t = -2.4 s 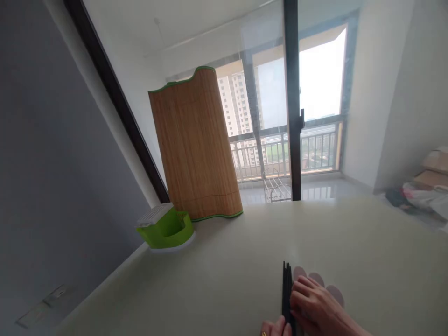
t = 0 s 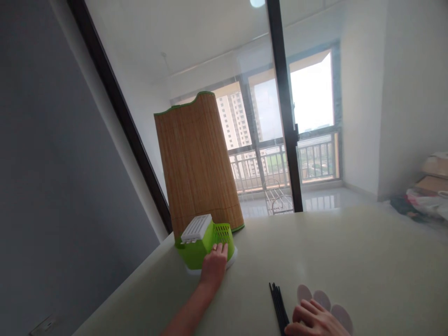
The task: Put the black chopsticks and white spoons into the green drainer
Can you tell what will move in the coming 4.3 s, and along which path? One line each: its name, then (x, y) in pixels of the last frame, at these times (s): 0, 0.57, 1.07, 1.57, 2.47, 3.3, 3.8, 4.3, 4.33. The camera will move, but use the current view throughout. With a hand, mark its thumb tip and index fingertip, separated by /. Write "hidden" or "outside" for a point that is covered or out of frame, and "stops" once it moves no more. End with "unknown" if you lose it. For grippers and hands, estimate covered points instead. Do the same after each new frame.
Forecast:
green utensil drainer: (204, 245) (285, 242) (291, 241) (291, 240) (293, 244) stops
pair of black chopsticks: (277, 313) (277, 313) (277, 313) (277, 313) (277, 313) (281, 326) (253, 313) (239, 296) (242, 293)
left hand: (220, 253)/(226, 246) (316, 254)/(317, 244) (288, 260)/(292, 249) (271, 246)/(267, 239) (281, 320)/(279, 314) (295, 321)/(282, 310) (266, 305)/(267, 301) (249, 285)/(259, 286) (250, 282)/(259, 282)
right hand: outside/(288, 333) (287, 321)/(284, 315) (288, 322)/(291, 319) (291, 334)/(288, 326) outside outside outside (302, 334)/(305, 335) (302, 333)/(305, 334)

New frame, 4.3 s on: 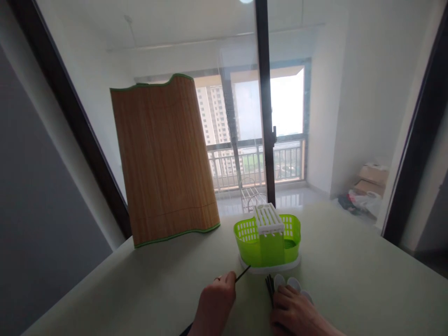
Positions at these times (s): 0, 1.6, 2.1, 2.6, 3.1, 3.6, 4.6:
pair of black chopsticks: (216, 300) (254, 279) (249, 226) stops
pair of black chopsticks: (272, 292) (272, 292) (272, 292) (272, 292) (272, 292) (264, 326) (229, 297)
left hand: (225, 285)/(234, 283) (249, 281)/(251, 275) (248, 211)/(250, 211) (248, 215)/(250, 213) (247, 254)/(248, 255) (258, 307)/(256, 308) (223, 259)/(224, 258)
right hand: (273, 326)/(276, 327) (262, 325)/(261, 318) (267, 317)/(263, 304) (268, 315)/(267, 313) (274, 332)/(275, 333) outside (276, 333)/outside

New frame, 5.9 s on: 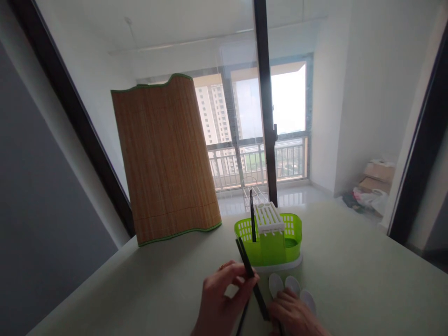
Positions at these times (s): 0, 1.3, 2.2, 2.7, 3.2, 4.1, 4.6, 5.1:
pair of black chopsticks: (253, 279) (251, 224) stops
pair of black chopsticks: (244, 313) (244, 313) (249, 311) (215, 315) (208, 322) (268, 302) (264, 307) (259, 280)
left hand: (252, 278)/(257, 276) (240, 230)/(239, 226) (249, 313)/(253, 295) (224, 297)/(233, 296) (224, 301)/(233, 301) (268, 298)/(270, 295) unknown
right hand: (267, 333)/(269, 321) (272, 317)/(272, 319) outside (272, 335)/outside (272, 333)/outside (266, 332)/(267, 334) (253, 330)/(263, 323) (262, 316)/(264, 314)

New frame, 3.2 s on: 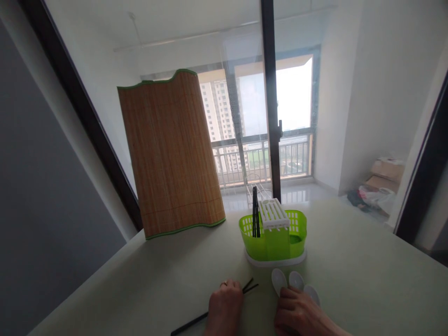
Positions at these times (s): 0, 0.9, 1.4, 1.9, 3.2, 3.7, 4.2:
pair of black chopsticks: (214, 312) (272, 295) (267, 300) (263, 272) (255, 216) stops
left hand: (228, 293)/(236, 294) (272, 290)/(275, 288) unknown
right hand: (275, 324)/(282, 332) (269, 323)/(270, 326) (256, 321)/(265, 316) (266, 309)/(267, 307) (273, 301)/(278, 310) (270, 315)/(279, 322) (281, 295)/(283, 286)

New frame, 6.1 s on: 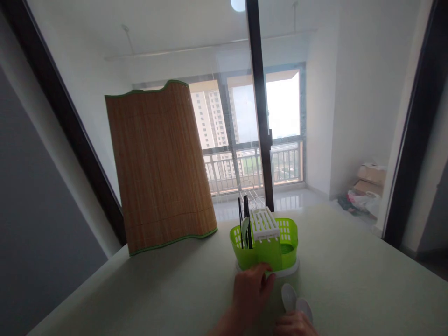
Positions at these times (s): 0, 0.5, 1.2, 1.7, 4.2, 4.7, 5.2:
white soup spoon: (289, 300) (285, 296) (270, 289) (255, 274) (247, 227) stops
white soup spoon: (304, 311) (304, 311) (304, 311) (304, 311) (284, 302) (291, 323) (248, 245)
left hand: (270, 274)/(271, 271) (276, 290)/(280, 292) (261, 278)/(265, 284) (245, 262)/(245, 268) unknown
right hand: outside (274, 334)/outside (269, 314)/(274, 315) (265, 320)/(273, 326) (285, 290)/(278, 286) (300, 315)/(288, 299) (298, 331)/(287, 302)

